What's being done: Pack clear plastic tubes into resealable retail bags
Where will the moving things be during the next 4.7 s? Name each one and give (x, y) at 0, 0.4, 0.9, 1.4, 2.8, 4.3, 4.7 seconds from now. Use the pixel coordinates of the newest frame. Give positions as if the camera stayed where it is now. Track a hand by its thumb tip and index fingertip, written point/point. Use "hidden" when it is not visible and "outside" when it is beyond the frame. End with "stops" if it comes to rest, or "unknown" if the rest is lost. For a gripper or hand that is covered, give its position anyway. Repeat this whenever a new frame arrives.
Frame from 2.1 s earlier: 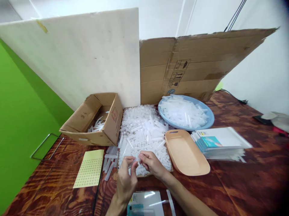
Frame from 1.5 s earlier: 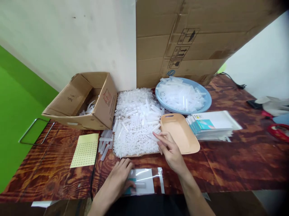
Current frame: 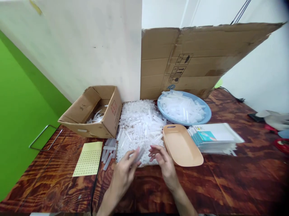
clear retail bag with teal and white card: (140, 154) (146, 191) (145, 180) (154, 173) (138, 153) (138, 157) (137, 157)
white adhesive backing strip: hidden (143, 158) (117, 130) hidden hidden hidden hidden
left hand: (139, 162)/(140, 148) (141, 159)/(146, 154) (107, 125)/(110, 127) (92, 102)/(88, 102) (135, 150)/(135, 143) (134, 173)/(135, 175) (134, 172)/(135, 176)
right hand: (156, 151)/(152, 147) (142, 155)/(139, 159) (143, 155)/(138, 155) (154, 146)/(149, 146) (146, 145)/(145, 145) (149, 171)/(152, 175) (149, 170)/(151, 174)

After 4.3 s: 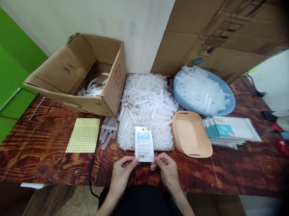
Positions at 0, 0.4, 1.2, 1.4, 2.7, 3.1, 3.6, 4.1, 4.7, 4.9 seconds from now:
clear retail bag with teal and white card: (144, 144) (143, 144) (144, 145) (147, 148) (148, 155) (151, 157) (151, 158) (166, 164) (162, 169) (159, 168)
left hand: (138, 159)/(138, 160) (138, 158)/(138, 161) (137, 153)/(138, 163) (138, 156)/(139, 165) (143, 165)/(142, 168) (142, 159)/(144, 161) (142, 154)/(145, 157) (162, 179)/(163, 172) (164, 179)/(161, 181) (162, 180)/(159, 181)
right hand: (155, 158)/(156, 161) (155, 156)/(155, 160) (159, 150)/(156, 160) (156, 155)/(156, 156) (153, 165)/(151, 155) (161, 155)/(155, 162) (163, 159)/(158, 164) (164, 159)/(165, 172) (161, 164)/(163, 177) (162, 162)/(162, 177)

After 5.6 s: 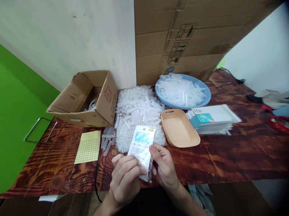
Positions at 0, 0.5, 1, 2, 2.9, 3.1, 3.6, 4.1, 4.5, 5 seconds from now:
clear retail bag with teal and white card: (142, 150) (145, 155) (151, 146) (145, 149) (136, 145) (138, 147) (135, 144) (142, 153) (152, 164) hidden
left hand: (137, 164)/(143, 171) (139, 175)/(143, 189) (135, 156)/(127, 137) (136, 152)/(135, 149) (138, 156)/(135, 155) (138, 157)/(136, 155) (138, 156)/(136, 156) (139, 164)/(135, 165) (149, 176)/(146, 172) (166, 188)/(165, 162)
right hand: (151, 146)/(150, 158) (156, 145)/(156, 157) (162, 140)/(159, 146) (153, 142)/(156, 153) (152, 145)/(153, 152) (154, 143)/(156, 152) (141, 152)/(145, 146) (158, 159)/(156, 155) (168, 168)/(169, 171) unknown

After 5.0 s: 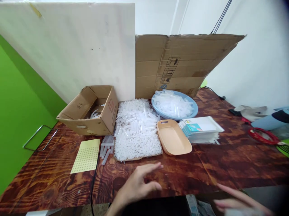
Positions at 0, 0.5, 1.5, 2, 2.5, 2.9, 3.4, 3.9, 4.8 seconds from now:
clear retail bag with teal and white card: (202, 125) (202, 125) (202, 126) (143, 149) (136, 171) stops
clear plastic tube: hidden hidden hidden hidden hidden hidden (131, 126) (131, 137) (127, 141)
left hand: (162, 188)/(161, 165) (123, 166)/(120, 164) (128, 144)/(129, 139) (124, 143)/(135, 145) (133, 166)/(137, 158) (126, 139)/(128, 139) (134, 124)/(134, 122) (135, 137)/(135, 136) (128, 138)/(132, 138)

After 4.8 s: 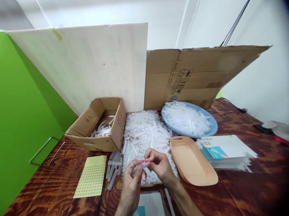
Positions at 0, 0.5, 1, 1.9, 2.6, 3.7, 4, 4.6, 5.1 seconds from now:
yellow sticker sheet: (91, 176) (91, 176) (91, 176) (91, 176) (93, 170) (148, 187) (153, 192) (148, 201) (149, 200)
clear plastic tube: (140, 167) (111, 161) (127, 160) (144, 165) (150, 165) (167, 177) stops
left hand: (141, 163)/(143, 161) (112, 158)/(115, 155) (130, 160)/(132, 158) (141, 164)/(143, 164) (102, 164)/(98, 158) (139, 168)/(144, 163) (150, 175)/(153, 172) (147, 168)/(149, 170) (146, 169)/(148, 169)
right hand: (146, 161)/(150, 165) (125, 133)/(125, 131) (138, 158)/(138, 153) (146, 167)/(144, 162) (147, 163)/(146, 161) (153, 175)/(153, 181) (154, 176)/(150, 174) (158, 172)/(152, 172) (157, 173)/(153, 173)

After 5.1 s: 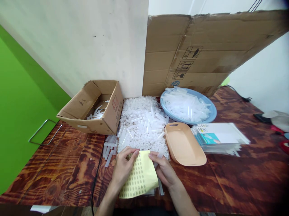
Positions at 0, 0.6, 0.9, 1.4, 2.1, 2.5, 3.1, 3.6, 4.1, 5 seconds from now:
yellow sticker sheet: (140, 176) (141, 176) (141, 176) (143, 175) (145, 172) (145, 167) (144, 165) (145, 168) (144, 170) (138, 166)
clear plastic tube: (160, 157) (162, 158) (163, 158) (162, 159) (160, 159) (159, 161) (158, 162) (157, 163) (156, 160) (154, 161)
left hand: (138, 151)/(141, 151) (139, 153)/(142, 153) (140, 153)/(143, 154) (141, 153)/(144, 155) (142, 156)/(143, 156) (142, 156)/(145, 156) (142, 155)/(144, 159) (142, 156)/(144, 160) (147, 157)/(147, 160) (152, 158)/(153, 157)
right hand: (149, 154)/(145, 155) (151, 154)/(150, 161) (150, 154)/(151, 162) (151, 155)/(150, 162) (147, 158)/(145, 161) (146, 157)/(142, 158) (146, 156)/(141, 158) (146, 158)/(141, 160) (145, 156)/(143, 160) (148, 157)/(146, 162)

